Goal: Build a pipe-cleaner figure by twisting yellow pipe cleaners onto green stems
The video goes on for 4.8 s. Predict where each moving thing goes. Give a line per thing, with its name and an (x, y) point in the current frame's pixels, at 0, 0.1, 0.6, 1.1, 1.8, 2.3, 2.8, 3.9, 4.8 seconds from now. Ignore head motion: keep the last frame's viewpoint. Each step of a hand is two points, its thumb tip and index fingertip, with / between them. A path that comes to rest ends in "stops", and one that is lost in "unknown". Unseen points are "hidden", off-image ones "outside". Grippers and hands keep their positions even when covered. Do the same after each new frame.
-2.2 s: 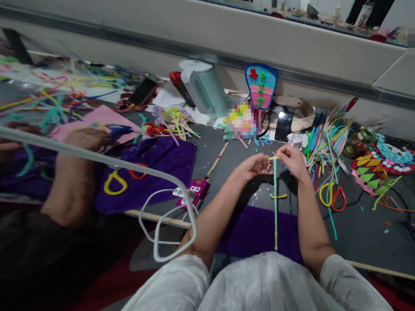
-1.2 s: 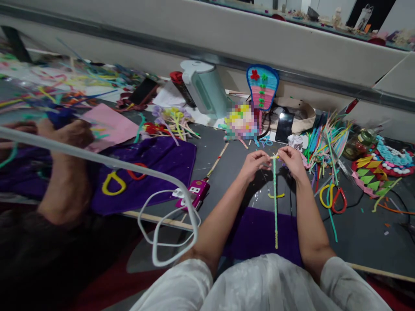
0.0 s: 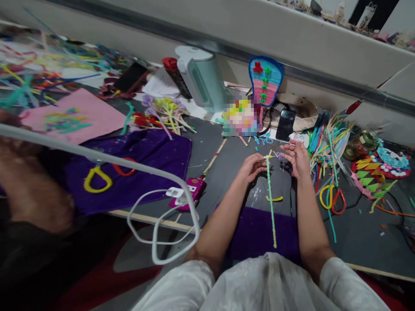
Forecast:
left hand: (264, 158)/(262, 159) (263, 159)/(262, 159) (262, 157)/(260, 159) (262, 157)/(261, 157) (263, 158)/(262, 158) (263, 158)/(262, 158) (263, 158)/(261, 158) (270, 153)/(266, 154) (277, 156)/(272, 157)
right hand: (299, 141)/(292, 142) (298, 141)/(291, 142) (299, 141)/(289, 147) (298, 141)/(287, 147) (296, 142)/(286, 147) (295, 142)/(286, 147) (296, 142)/(286, 147) (278, 153)/(275, 152) (281, 155)/(281, 159)

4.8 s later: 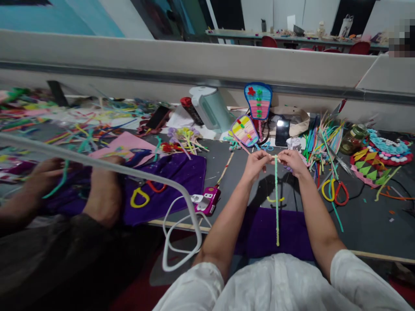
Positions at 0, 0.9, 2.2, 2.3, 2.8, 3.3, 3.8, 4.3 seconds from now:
green pipe-cleaner stem with yellow ends: (277, 200) (272, 207) (281, 204) (280, 205) (276, 203) (276, 203) (276, 203) (274, 207)

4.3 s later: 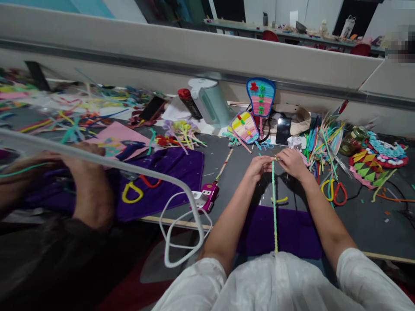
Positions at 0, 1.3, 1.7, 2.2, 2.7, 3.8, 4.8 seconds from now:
green pipe-cleaner stem with yellow ends: (274, 206) (274, 203) (281, 194) (281, 200) (281, 202) (288, 204) (287, 210)
left hand: (275, 159)/(273, 160) (278, 161)/(276, 162) (270, 155)/(269, 158) (270, 161)/(270, 161) (270, 163)/(270, 163) (271, 166)/(271, 167) (270, 169)/(272, 170)
right hand: (278, 160)/(275, 159) (279, 158)/(281, 162) (285, 156)/(287, 153) (275, 159)/(275, 161) (273, 161)/(273, 163) (274, 164)/(275, 167) (273, 164)/(278, 169)

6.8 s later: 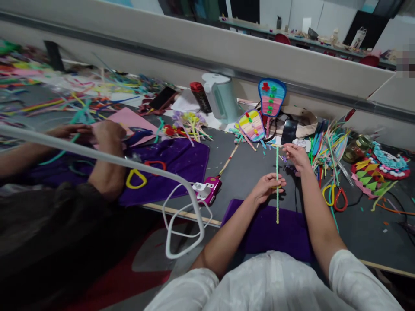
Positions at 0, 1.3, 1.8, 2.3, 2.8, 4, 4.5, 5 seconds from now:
green pipe-cleaner stem with yellow ends: (278, 184) (271, 157) (266, 152) (264, 149) (262, 145) stops
short yellow pipe cleaner: (278, 187) (271, 156) (265, 150) (265, 148) (265, 149) (260, 149) stops
left hand: (283, 183)/(280, 178) (276, 158)/(272, 158) (271, 155)/(268, 156) (269, 156)/(270, 156) (266, 157)/(267, 156) (264, 156)/(264, 155) (262, 152)/(264, 154) (254, 148)/(256, 150)
right hand: (286, 146)/(285, 146) (279, 154)/(278, 154) (270, 161)/(271, 160) (269, 160)/(270, 159) stops

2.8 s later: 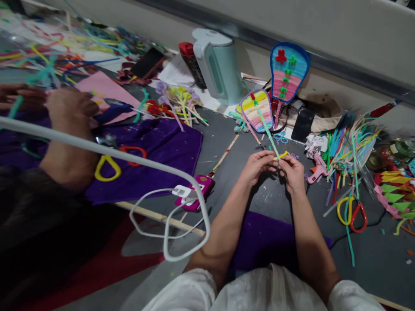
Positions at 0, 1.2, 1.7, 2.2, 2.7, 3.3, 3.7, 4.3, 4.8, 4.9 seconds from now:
green pipe-cleaner stem with yellow ends: (271, 141) (274, 140) (274, 140) (273, 140) (272, 145) (275, 144) (276, 143) (276, 146) (278, 145) (286, 146)
left hand: (276, 158)/(277, 155) (273, 156)/(273, 154) (271, 151)/(273, 152) (261, 144)/(262, 146) (252, 104)/(254, 111) (263, 114)/(262, 114) (260, 119)/(261, 113) (264, 119)/(262, 113) (268, 114)/(265, 111) (262, 108)/(261, 109)
right hand: (280, 161)/(280, 158) (278, 162)/(279, 156) (279, 161)/(280, 155) (278, 162)/(280, 155) (283, 164)/(283, 158) (286, 165)/(286, 160) (288, 162)/(288, 160) (286, 165)/(288, 162) (287, 163)/(289, 162) (289, 161)/(292, 160)

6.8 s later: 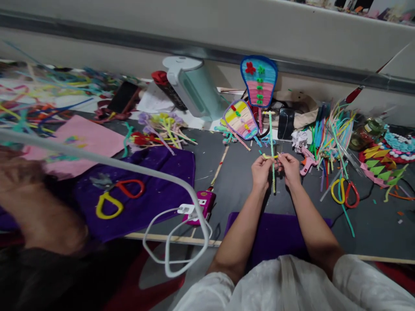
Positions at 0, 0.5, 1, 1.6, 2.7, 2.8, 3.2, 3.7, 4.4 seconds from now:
green pipe-cleaner stem with yellow ends: (272, 152) (272, 153) (275, 153) (278, 154) (282, 153) (283, 154) (283, 159) (277, 154) (277, 154)
short yellow pipe cleaner: (271, 157) (272, 158) (274, 157) (278, 159) (279, 159) (279, 160) (281, 161) (276, 158) (275, 158)
left hand: (275, 158)/(272, 159) (274, 159)/(272, 159) (277, 160)/(275, 159) (279, 160)/(277, 160) (282, 161)/(281, 161) (283, 162)/(282, 161) (285, 163)/(284, 163) (279, 160)/(277, 159) (279, 160)/(277, 159)
right hand: (279, 155)/(278, 158) (281, 155)/(282, 154) (284, 154)/(284, 154) (288, 153)/(288, 148) (284, 139)/(281, 141) (280, 135)/(277, 141) (277, 132)/(277, 143) (295, 143)/(294, 147) (281, 156)/(283, 158)

